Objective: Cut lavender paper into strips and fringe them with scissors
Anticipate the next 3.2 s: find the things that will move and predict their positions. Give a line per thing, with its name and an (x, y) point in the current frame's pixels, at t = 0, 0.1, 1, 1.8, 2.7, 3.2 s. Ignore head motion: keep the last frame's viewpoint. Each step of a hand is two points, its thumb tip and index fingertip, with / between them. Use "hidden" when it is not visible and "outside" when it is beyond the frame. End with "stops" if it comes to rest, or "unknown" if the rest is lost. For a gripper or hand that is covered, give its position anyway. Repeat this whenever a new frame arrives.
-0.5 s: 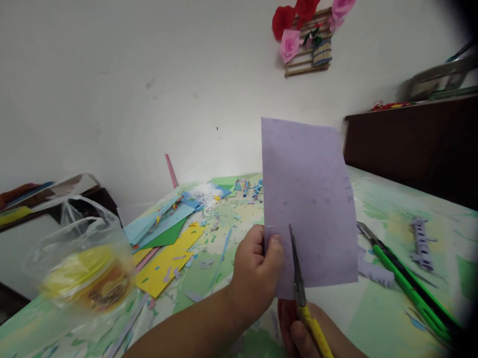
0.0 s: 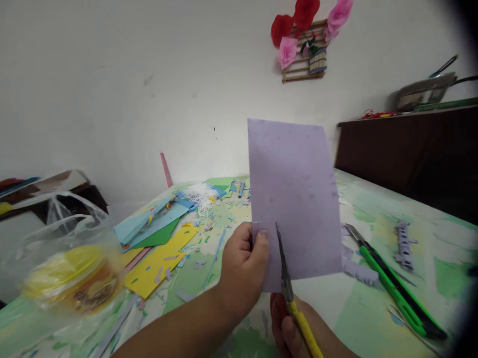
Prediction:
red and yellow scissors: (289, 295) (288, 297) hidden (395, 243) (301, 285) (292, 284)
large lavender paper sheet: (294, 201) (284, 198) (356, 250) (251, 219) (287, 209) (279, 203)
left hand: (263, 229)/(267, 240) (259, 225)/(264, 235) (259, 230)/(270, 223) (230, 201)/(231, 192) (257, 218)/(257, 204) (258, 222)/(264, 206)

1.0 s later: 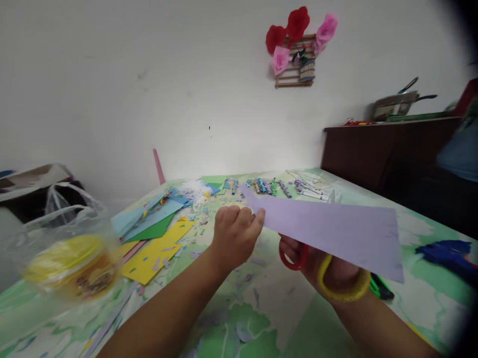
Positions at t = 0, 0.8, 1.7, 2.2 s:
red and yellow scissors: hidden (359, 225) (287, 256) (280, 257)
large lavender paper sheet: (329, 229) (245, 211) (277, 201) (270, 195)
left hand: (253, 217)/(263, 212) (227, 195)/(227, 187) (251, 209)/(251, 197) (252, 211)/(257, 198)

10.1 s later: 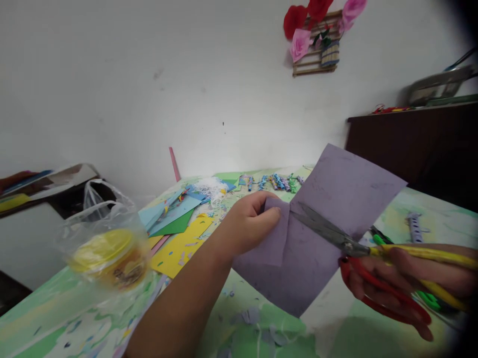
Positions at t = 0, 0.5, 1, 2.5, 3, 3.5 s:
red and yellow scissors: hidden (358, 256) hidden hidden hidden (355, 247)
large lavender paper sheet: (321, 227) (312, 232) (308, 229) (311, 275) (296, 267) (281, 269)
left hand: (277, 210)/(281, 213) (277, 208)/(271, 217) (273, 206)/(268, 217) (307, 243)/(285, 243) (298, 236)/(277, 240) (292, 223)/(281, 233)

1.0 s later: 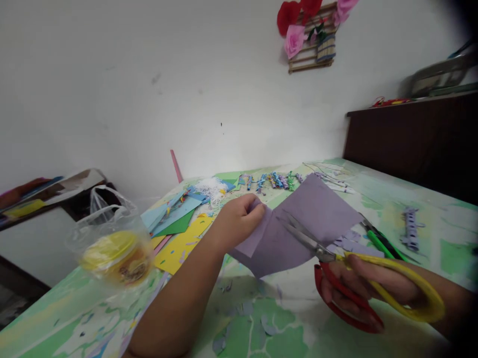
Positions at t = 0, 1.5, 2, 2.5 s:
large lavender paper sheet: (299, 227) (299, 270) (286, 263) (274, 265)
left hand: (263, 206)/(258, 216) (288, 241)/(270, 241) (283, 234)/(265, 238) (281, 222)/(271, 231)

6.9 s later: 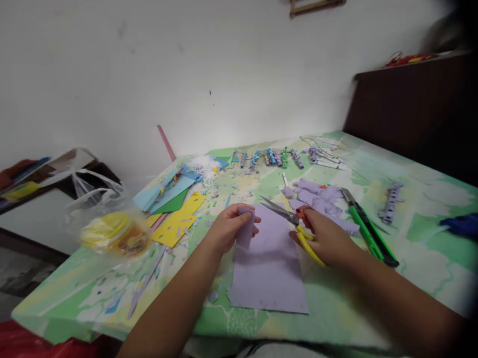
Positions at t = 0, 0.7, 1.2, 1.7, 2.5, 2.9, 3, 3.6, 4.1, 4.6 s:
red and yellow scissors: (299, 225) (290, 242) (291, 243) (296, 232) (295, 248) (292, 249) (291, 249) (292, 250) (293, 252) (294, 256)
small lavender paper strip: (246, 228) (245, 242) (242, 248) (247, 240) (248, 238) (247, 240) (246, 240) (240, 259) (246, 249) (247, 244)
left hand: (255, 213)/(251, 211) (261, 237)/(262, 240) (259, 242)/(256, 247) (257, 230)/(257, 228) (260, 243)/(262, 246) (259, 245)/(260, 254) (259, 245)/(259, 255) (261, 252)/(257, 255) (259, 246)/(260, 248) (255, 255)/(260, 258)
right hand: (291, 233)/(294, 220) (287, 258)/(284, 239) (288, 258)/(287, 240) (290, 246)/(288, 228) (292, 266)/(284, 237) (289, 270)/(282, 242) (288, 269)/(284, 242) (290, 264)/(288, 247) (291, 270)/(285, 245) (290, 276)/(283, 249)

